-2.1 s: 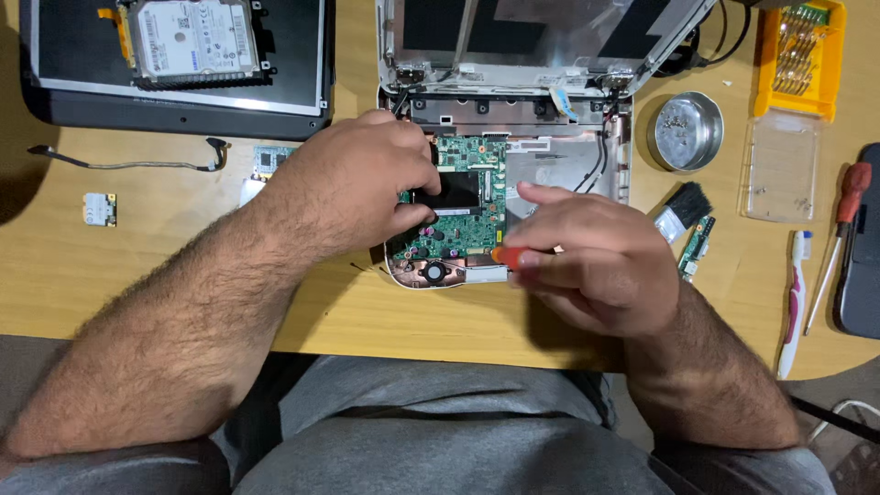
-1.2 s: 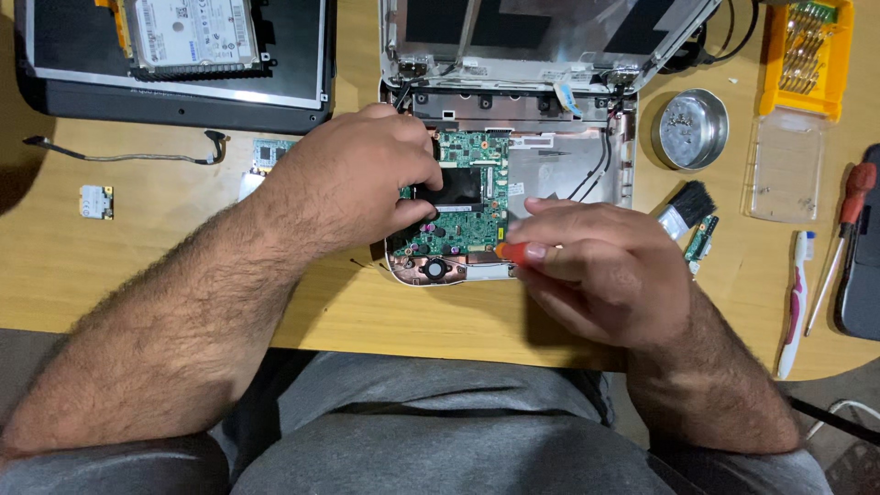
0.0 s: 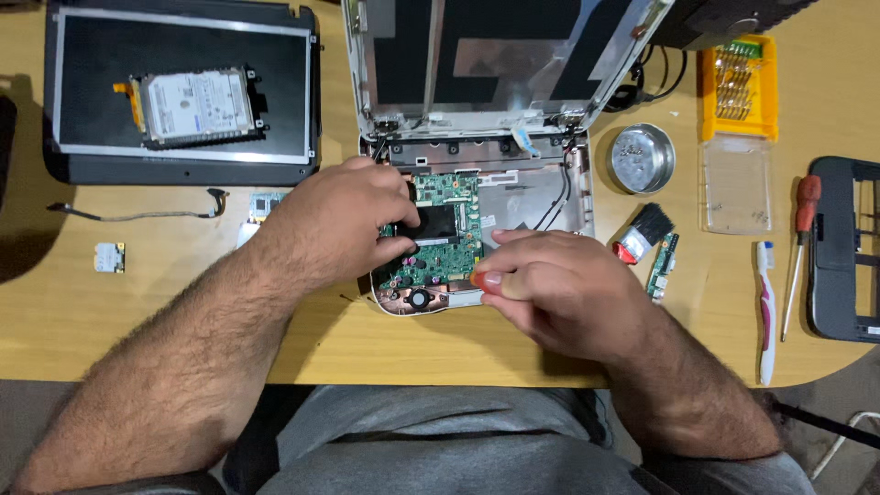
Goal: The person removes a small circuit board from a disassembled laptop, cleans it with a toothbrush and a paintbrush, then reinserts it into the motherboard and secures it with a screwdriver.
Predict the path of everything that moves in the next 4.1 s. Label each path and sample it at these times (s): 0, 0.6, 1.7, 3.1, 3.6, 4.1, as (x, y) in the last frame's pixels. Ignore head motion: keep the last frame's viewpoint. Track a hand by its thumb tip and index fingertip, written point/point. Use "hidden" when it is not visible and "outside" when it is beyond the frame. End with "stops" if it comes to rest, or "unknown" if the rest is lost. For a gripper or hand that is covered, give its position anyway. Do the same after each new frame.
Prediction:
small orange-handled screwdriver: (485, 279) (635, 203) (570, 233) (525, 204) (504, 210) (499, 206)
left hand: (409, 252)/(414, 224) (415, 239)/(414, 216) (393, 214)/(393, 194) (420, 230)/(426, 201) (446, 264)/(462, 203) (430, 252)/(435, 211)
right hand: (482, 298)/(491, 289) (616, 207)/(598, 192) (552, 245)/(546, 233) (499, 202)/(493, 190) (481, 211)/(471, 184) (476, 198)/(473, 191)

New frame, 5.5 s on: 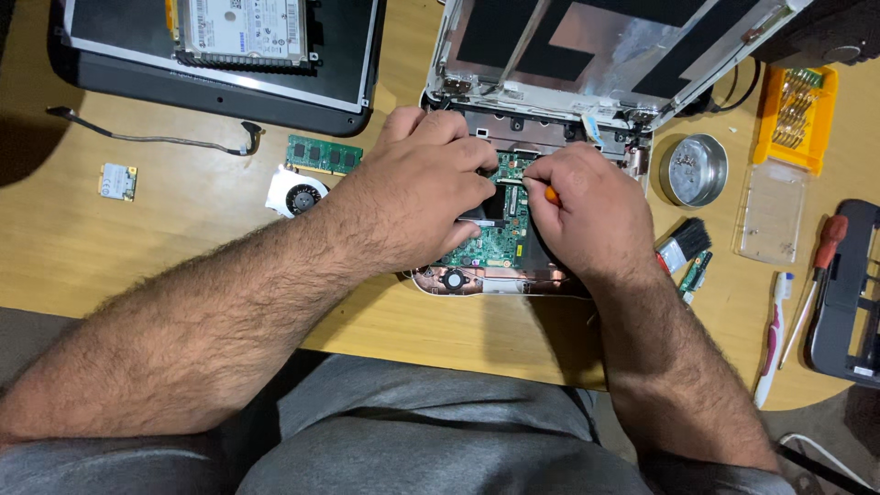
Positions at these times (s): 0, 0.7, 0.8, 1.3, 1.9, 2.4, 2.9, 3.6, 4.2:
small orange-handled screwdriver: (551, 195) (542, 191) (543, 192) (555, 194) (570, 196) (649, 195) (663, 200) (854, 273) (762, 346)
left hand: (468, 235)/(479, 199) (471, 234)/(474, 200) (471, 232)/(474, 200) (469, 240)/(481, 198) (503, 254)/(509, 181) (510, 252)/(518, 184) (512, 245)/(520, 185) (460, 186)/(493, 177) (449, 156)/(471, 166)
right hand: (532, 184)/(532, 178) (529, 184)/(528, 180) (526, 185)/(525, 177) (527, 194)/(523, 176) (541, 184)/(542, 169) (603, 183)/(611, 167) (621, 191)/(619, 177) (787, 246)/(806, 241) (699, 370)/(712, 359)

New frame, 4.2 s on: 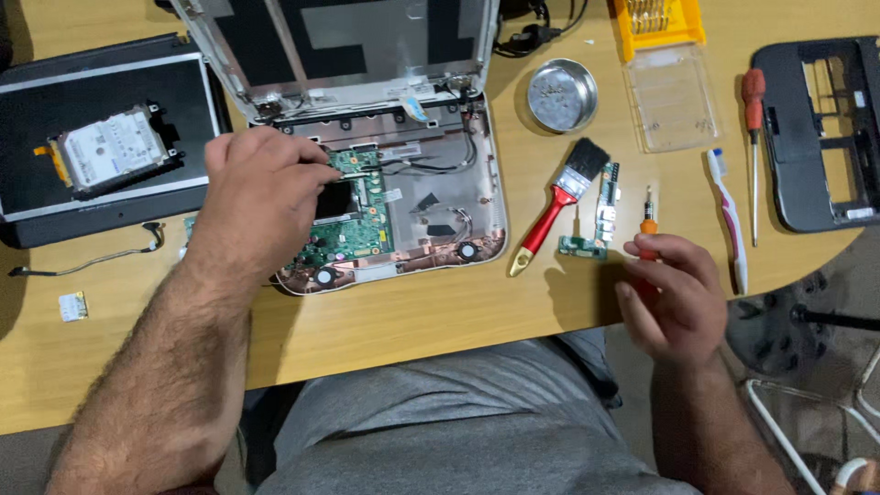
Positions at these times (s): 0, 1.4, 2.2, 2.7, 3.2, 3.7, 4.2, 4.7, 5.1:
small orange-handled screwdriver: (648, 234) (649, 267) (649, 267) (649, 267) (649, 267) hidden hidden hidden hidden
small L-shaped green circuit board: (602, 220) (604, 215) (570, 263) (491, 230) (494, 245) (479, 224) (461, 235) (476, 237) (464, 239)
white and pink toothbrush: (727, 220) (727, 220) (727, 220) (733, 219) (718, 214) (610, 232) (512, 189) (501, 193) (526, 168)
left hand: (315, 181)/(340, 181) (298, 180)/(320, 177) (541, 335)/(557, 257) (461, 252)/(471, 225) (446, 258)/(467, 231) (431, 235)/(455, 207) (420, 212)/(448, 194) (415, 224)/(459, 186) (413, 223)/(454, 193)
right hand: (625, 279)/(631, 264) (590, 267)/(596, 234) (531, 308)/(553, 278) (720, 238)/(734, 200) (720, 227)/(733, 198) (602, 242)/(602, 219) (512, 191)/(508, 184) (511, 195)/(516, 182) (525, 175)/(538, 160)

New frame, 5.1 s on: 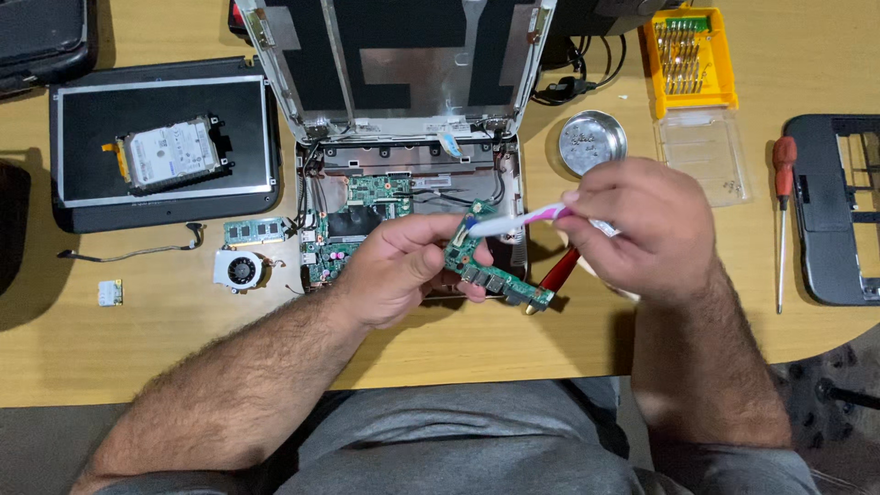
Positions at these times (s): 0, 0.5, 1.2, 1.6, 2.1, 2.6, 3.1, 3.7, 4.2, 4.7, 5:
small L-shaped green circuit board: (488, 276) (488, 256) (482, 250) (480, 236) (467, 206) (462, 198) (454, 178) stops
white and pink toothbrush: (553, 213) (572, 198) (636, 189) (600, 195) (552, 207) (509, 235) (539, 203) (525, 212) (532, 203) (540, 197) (537, 194)
left hand: (440, 256)/(482, 230) (440, 238)/(465, 193) (426, 256)/(461, 218) (431, 252)/(460, 216) (435, 242)/(449, 212) (431, 244)/(435, 208) (420, 242)/(424, 201) (430, 242)/(433, 208) (440, 244)/(432, 205) (459, 250)/(444, 206) (454, 243)/(438, 203)
right hand: (553, 221)/(566, 209) (566, 204)/(573, 182) (608, 211)/(613, 176) (580, 210)/(561, 206) (554, 214)/(551, 209) (512, 248)/(519, 245) (542, 212)/(550, 208) (523, 220)/(537, 218) (533, 214)/(544, 217) (547, 207)/(562, 212) (543, 202)/(556, 220)

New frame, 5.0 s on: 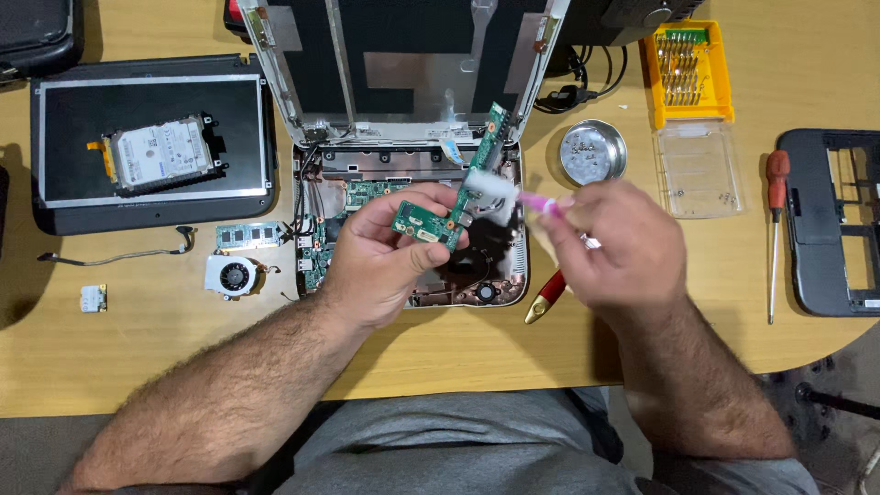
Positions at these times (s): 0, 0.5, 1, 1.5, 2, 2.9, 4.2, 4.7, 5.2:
small L-shaped green circuit board: (466, 191) (481, 232) (487, 245) (485, 242) (488, 248) (514, 269) (512, 269) (510, 266) (505, 263)
white and pink toothbrush: (545, 206) (585, 202) (588, 213) (608, 198) (576, 213) (561, 219) (671, 277) (663, 271) (663, 271)
left hand: (461, 254)/(444, 212) (449, 260)/(463, 221) (447, 262)/(466, 232) (438, 261)/(453, 233) (445, 266)/(464, 239) (473, 270)/(488, 252) (476, 266)/(480, 260) (471, 259)/(473, 257) (474, 258)/(465, 265)
right hand: (548, 213)/(562, 232) (583, 211)/(586, 207) (600, 208)/(597, 208) (613, 196)/(621, 190) (596, 206)/(582, 209) (568, 218)/(579, 212) (677, 297)/(680, 285) (578, 286)/(591, 267) (558, 286)/(581, 271)

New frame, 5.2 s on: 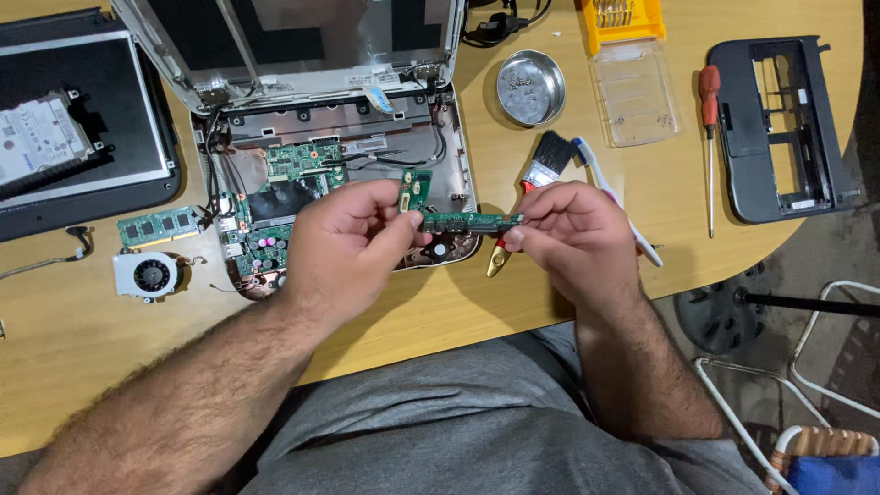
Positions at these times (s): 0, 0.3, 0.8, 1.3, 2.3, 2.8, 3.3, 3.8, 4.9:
small L-shaped green circuit board: (454, 220) (458, 210) (413, 169) (414, 168) (427, 225) (441, 235) (434, 268) (426, 274) (418, 282)
left hand: (420, 219)/(411, 228) (419, 211)/(415, 209) (369, 183)/(368, 190) (368, 179)/(365, 183) (408, 217)/(408, 214) (416, 224)/(415, 214) (411, 233)/(405, 239) (408, 228)/(416, 214) (415, 240)/(421, 232)
right hand: (512, 235)/(533, 217) (517, 208)/(533, 195) (505, 152)/(498, 152) (499, 150)/(495, 150) (405, 196)/(391, 182) (429, 194)/(404, 188) (441, 222)/(417, 203) (424, 213)/(430, 208) (439, 211)/(451, 207)

